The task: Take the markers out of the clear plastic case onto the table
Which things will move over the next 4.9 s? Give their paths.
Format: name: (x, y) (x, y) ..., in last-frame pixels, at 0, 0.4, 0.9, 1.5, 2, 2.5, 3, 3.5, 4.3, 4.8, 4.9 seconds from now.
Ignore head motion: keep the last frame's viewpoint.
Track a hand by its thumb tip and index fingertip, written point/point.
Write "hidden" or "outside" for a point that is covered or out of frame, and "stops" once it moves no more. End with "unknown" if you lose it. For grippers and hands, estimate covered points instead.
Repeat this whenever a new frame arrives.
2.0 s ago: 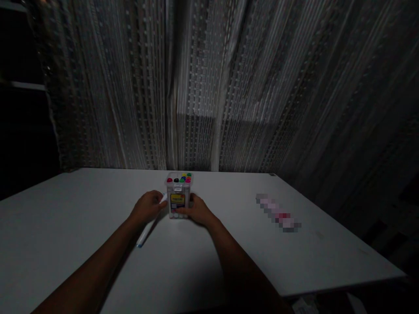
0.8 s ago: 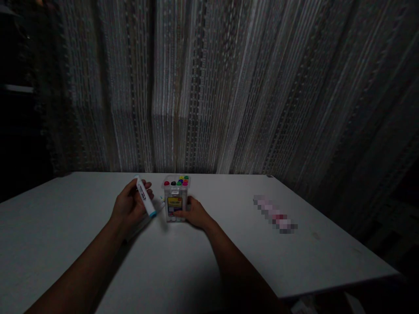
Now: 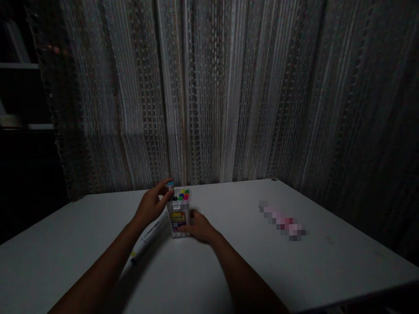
white marker with purple caps: hidden hidden hidden (156, 234) (149, 209) (164, 184) (172, 190) (172, 193) (172, 198) stops
left hand: (174, 190)/(173, 181) (172, 192)/(176, 195) (161, 215)/(162, 215) (162, 216)/(157, 223) (147, 200)/(143, 195) (168, 178)/(161, 178) (176, 189)/(174, 182) (172, 195)/(174, 196) (161, 199)/(165, 197) (160, 228)/(160, 218) (159, 227)/(159, 219)

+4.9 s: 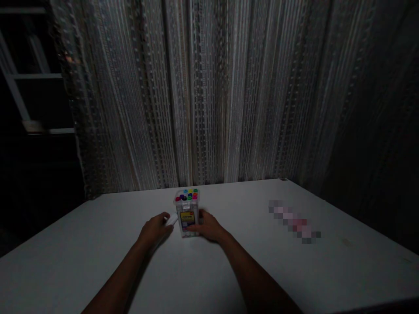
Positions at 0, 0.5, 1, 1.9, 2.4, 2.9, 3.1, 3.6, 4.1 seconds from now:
white marker with light blue caps: hidden (165, 221) (163, 223) (157, 222) (157, 225) (158, 223) stops
left hand: (170, 226)/(169, 218) (170, 219)/(168, 221) (167, 207)/(167, 210) (163, 203)/(165, 205) (163, 202)/(168, 206) (166, 203)/(169, 204) (167, 203)/(168, 206) (164, 201)/(168, 204) (162, 200)/(162, 203)

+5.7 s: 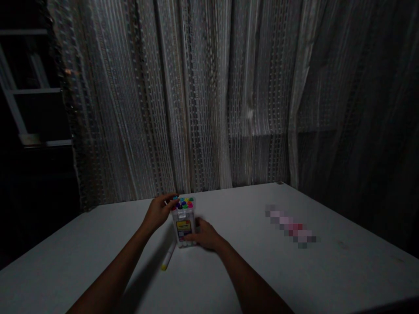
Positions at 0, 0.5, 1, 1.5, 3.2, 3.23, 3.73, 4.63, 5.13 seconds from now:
white marker with yellow caps: (170, 254) (170, 254) (172, 239) (149, 212) (165, 225) (166, 227) (166, 233) (166, 246) (166, 246)
white marker with dark blue caps: (186, 202) (186, 202) (186, 202) (186, 202) (186, 202) (186, 202) (186, 202) (182, 199) (174, 199)
left hand: (179, 198)/(180, 197) (169, 204)/(172, 201) (172, 244)/(172, 244) (154, 208)/(151, 209) (167, 227)/(168, 224) (167, 229)/(168, 226) (162, 212)/(166, 203) (179, 202)/(183, 199) (176, 194)/(176, 193)
right hand: (183, 240)/(187, 223) (184, 240)/(188, 223) (184, 239)/(187, 224) (183, 239)/(187, 224) (183, 229)/(188, 213) (184, 226)/(189, 210) (182, 220)/(189, 202) (181, 233)/(186, 213) (180, 235)/(185, 215)

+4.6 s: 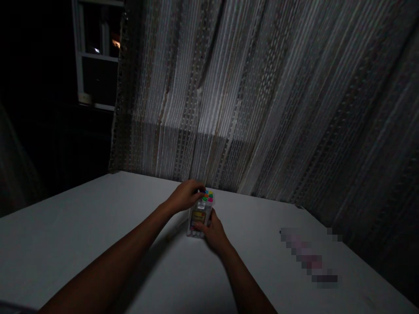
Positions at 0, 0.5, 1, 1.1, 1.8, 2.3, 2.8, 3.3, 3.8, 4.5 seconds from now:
white marker with dark blue caps: (202, 191) (198, 189) (181, 171) (162, 180) (175, 237) (168, 244) stops
left hand: (202, 194)/(206, 192) (204, 186)/(202, 184) (172, 145)/(168, 142) (164, 147)/(161, 146) (181, 210)/(181, 213) (182, 214)/(184, 213) (186, 202)/(187, 202) (202, 198)/(203, 193) (203, 195)/(202, 197) (202, 190)/(200, 193)

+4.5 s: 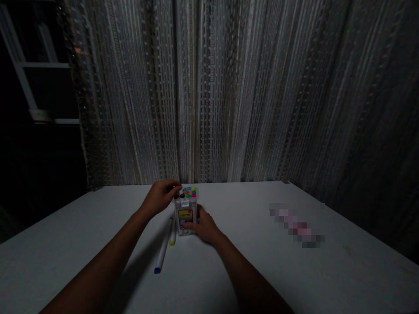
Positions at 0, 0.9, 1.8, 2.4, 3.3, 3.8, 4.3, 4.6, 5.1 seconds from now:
left hand: (181, 186)/(182, 190) (193, 193)/(192, 192) (189, 194)/(190, 189) (190, 192)/(190, 189) (189, 189)/(190, 191) stops

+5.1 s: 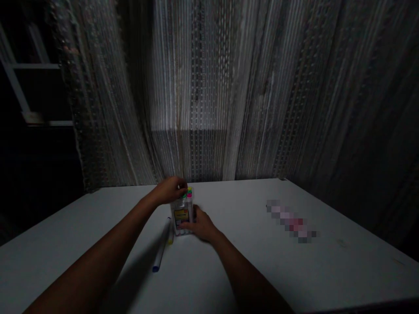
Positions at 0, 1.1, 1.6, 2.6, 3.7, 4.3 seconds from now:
white marker with turquoise caps: hidden hidden hidden hidden (137, 220) (160, 241)
white marker with light blue caps: hidden hidden hidden hidden (128, 226) (154, 243)
left hand: (185, 189)/(185, 192) (183, 189)/(184, 191) (182, 189)/(184, 190) (180, 189)/(184, 189) (130, 199)/(128, 200) (165, 211)/(167, 212)

